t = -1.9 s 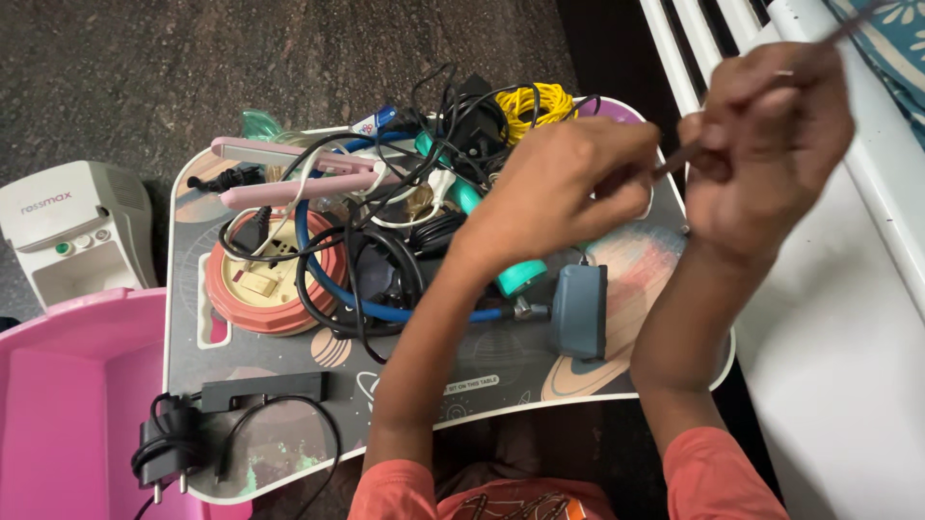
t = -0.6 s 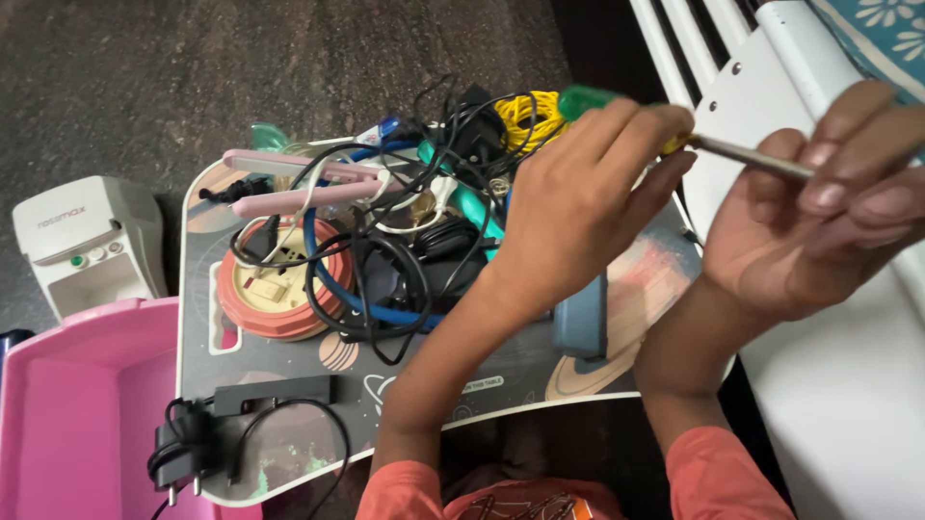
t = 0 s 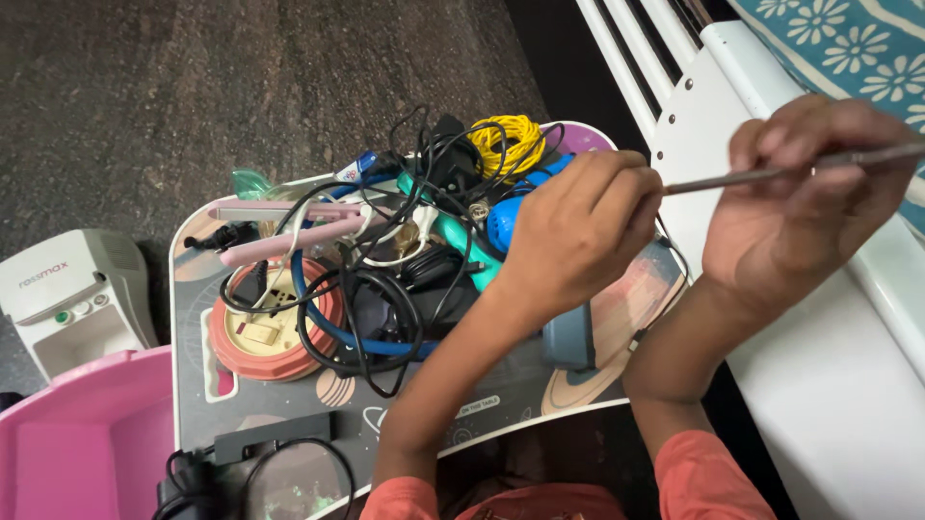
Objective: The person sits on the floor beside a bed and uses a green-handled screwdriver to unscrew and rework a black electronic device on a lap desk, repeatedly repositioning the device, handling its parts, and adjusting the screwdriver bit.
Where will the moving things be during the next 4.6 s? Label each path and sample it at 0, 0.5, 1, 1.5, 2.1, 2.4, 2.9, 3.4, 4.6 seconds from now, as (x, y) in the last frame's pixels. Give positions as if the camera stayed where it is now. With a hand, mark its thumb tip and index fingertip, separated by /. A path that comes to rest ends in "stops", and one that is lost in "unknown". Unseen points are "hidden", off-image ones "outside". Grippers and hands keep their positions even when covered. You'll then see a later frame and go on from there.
green-handled screwdriver: (687, 186) (573, 140) (519, 135) (527, 129) (492, 106) (476, 103) (455, 103) (455, 99) (455, 91)
left hand: (657, 200)/(653, 181) (560, 157)/(549, 149) (518, 143)/(516, 146) (523, 128)/(519, 135) (483, 136)/(479, 140) (467, 131)/(463, 131) (451, 125)/(445, 132) (448, 122)/(446, 129) (452, 120)/(456, 124)
right hand: (818, 183)/(818, 142) (558, 215)/(560, 132) (547, 207)/(552, 120) (553, 183)/(567, 123) (406, 293)/(428, 199) (439, 308)/(415, 243) (447, 317)/(404, 255) (452, 338)/(411, 277) (526, 415)/(474, 383)

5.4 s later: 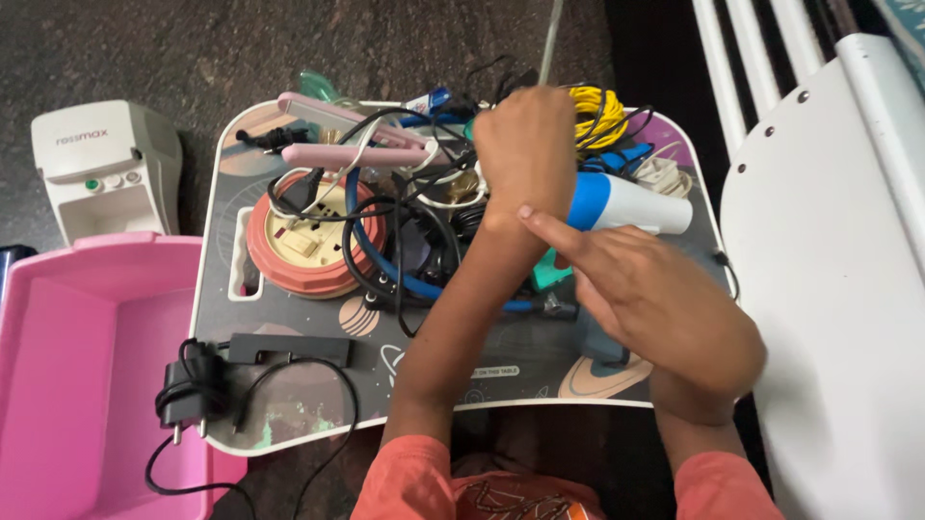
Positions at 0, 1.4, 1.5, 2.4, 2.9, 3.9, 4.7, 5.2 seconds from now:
green-handled screwdriver: (542, 84) (534, 106) (532, 104) (629, 82) (681, 102) (682, 101) (668, 89) (665, 82)
left hand: (542, 112)/(546, 121) (536, 136)/(537, 146) (534, 134)/(533, 143) (624, 87)/(599, 93) (653, 99)/(659, 99) (660, 126)/(653, 116) (651, 114)/(650, 105) (650, 103)/(648, 102)
right hand: (581, 282)/(535, 208) (530, 287)/(508, 234) (540, 286)/(525, 211) (507, 365)/(492, 338) (647, 160)/(705, 102) (663, 153)/(700, 79) (646, 140)/(679, 74) (643, 129)/(683, 63)

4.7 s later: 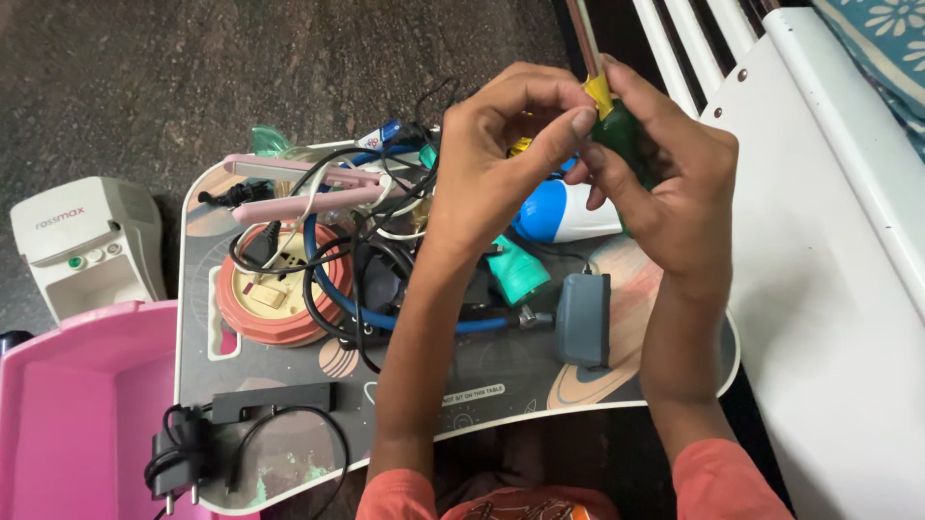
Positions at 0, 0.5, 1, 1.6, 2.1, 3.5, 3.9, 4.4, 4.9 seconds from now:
green-handled screwdriver: (597, 92) (592, 86) (576, 89) (581, 85) (567, 85) (548, 85) (571, 97) (575, 96) (572, 85)
left hand: (583, 119)/(583, 109) (581, 109)/(581, 106) (567, 109)/(566, 102) (570, 101)/(570, 94) (559, 100)/(558, 98) (542, 91)/(546, 74) (563, 105)/(564, 87) (565, 103)/(571, 85) (564, 92)/(567, 70)
right hand: (586, 143)/(605, 76) (582, 133)/(605, 66) (565, 141)/(584, 69) (565, 133)/(608, 90) (558, 128)/(595, 91) (570, 120)/(571, 93) (585, 122)/(591, 106) (587, 113)/(592, 116) (587, 91)/(586, 107)

